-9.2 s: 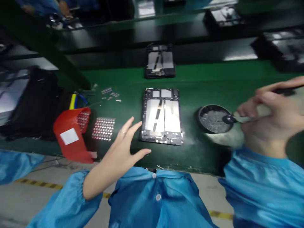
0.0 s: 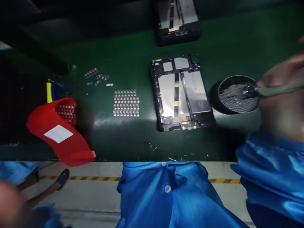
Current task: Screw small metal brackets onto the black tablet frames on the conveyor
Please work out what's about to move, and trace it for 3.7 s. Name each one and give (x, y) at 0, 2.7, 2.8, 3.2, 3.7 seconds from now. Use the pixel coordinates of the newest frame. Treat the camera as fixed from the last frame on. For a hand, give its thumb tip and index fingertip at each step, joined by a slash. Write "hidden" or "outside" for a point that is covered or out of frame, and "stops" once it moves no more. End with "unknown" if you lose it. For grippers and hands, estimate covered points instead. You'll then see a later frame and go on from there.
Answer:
black tablet frame: (181, 93) (178, 34) (180, 20) (178, 8) (178, 8)
black tablet frame: (177, 18) (177, 18) (177, 18) (177, 18) (126, 14)

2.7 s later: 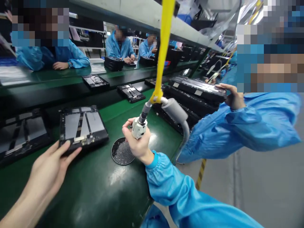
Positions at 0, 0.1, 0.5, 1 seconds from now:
hanging electric screwdriver: (140, 127) (136, 127) stops
black tablet frame: (83, 127) (82, 119) (79, 113) (79, 113)
black tablet frame: (21, 134) (21, 134) (21, 134) (7, 141)
left hand: (71, 143)/(69, 140) (80, 129)/(75, 127) unknown
right hand: (123, 128)/(124, 122) (121, 129)/(123, 124) (116, 136)/(119, 130) (114, 142)/(122, 130)

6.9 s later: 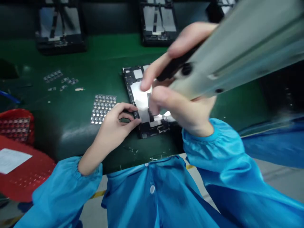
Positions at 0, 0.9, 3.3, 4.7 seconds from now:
hanging electric screwdriver: (233, 54) (245, 71) (133, 118) (263, 70)
black tablet frame: (59, 24) (59, 24) (59, 24) (102, 24)
left hand: (142, 120)/(136, 112) (143, 121)/(139, 115) (140, 117)/(138, 123) (98, 23)/(87, 29)
right hand: (148, 98)/(156, 59) (228, 70)/(230, 63) (117, 132)/(112, 107) (227, 72)/(251, 49)

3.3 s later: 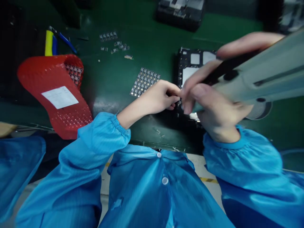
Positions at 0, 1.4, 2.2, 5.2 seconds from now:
hanging electric screwdriver: (254, 73) outside outside hidden
black tablet frame: (181, 10) outside (198, 94) (198, 94)
left hand: (179, 102)/(178, 106) outside (159, 92)/(164, 74) (178, 110)/(182, 96)
right hand: (183, 97)/(225, 53) outside outside unknown

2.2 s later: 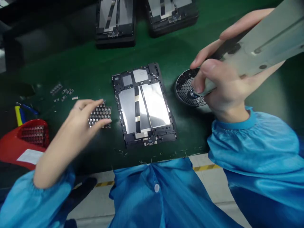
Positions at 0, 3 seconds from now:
left hand: (108, 120)/(108, 102) (130, 127)/(126, 116)

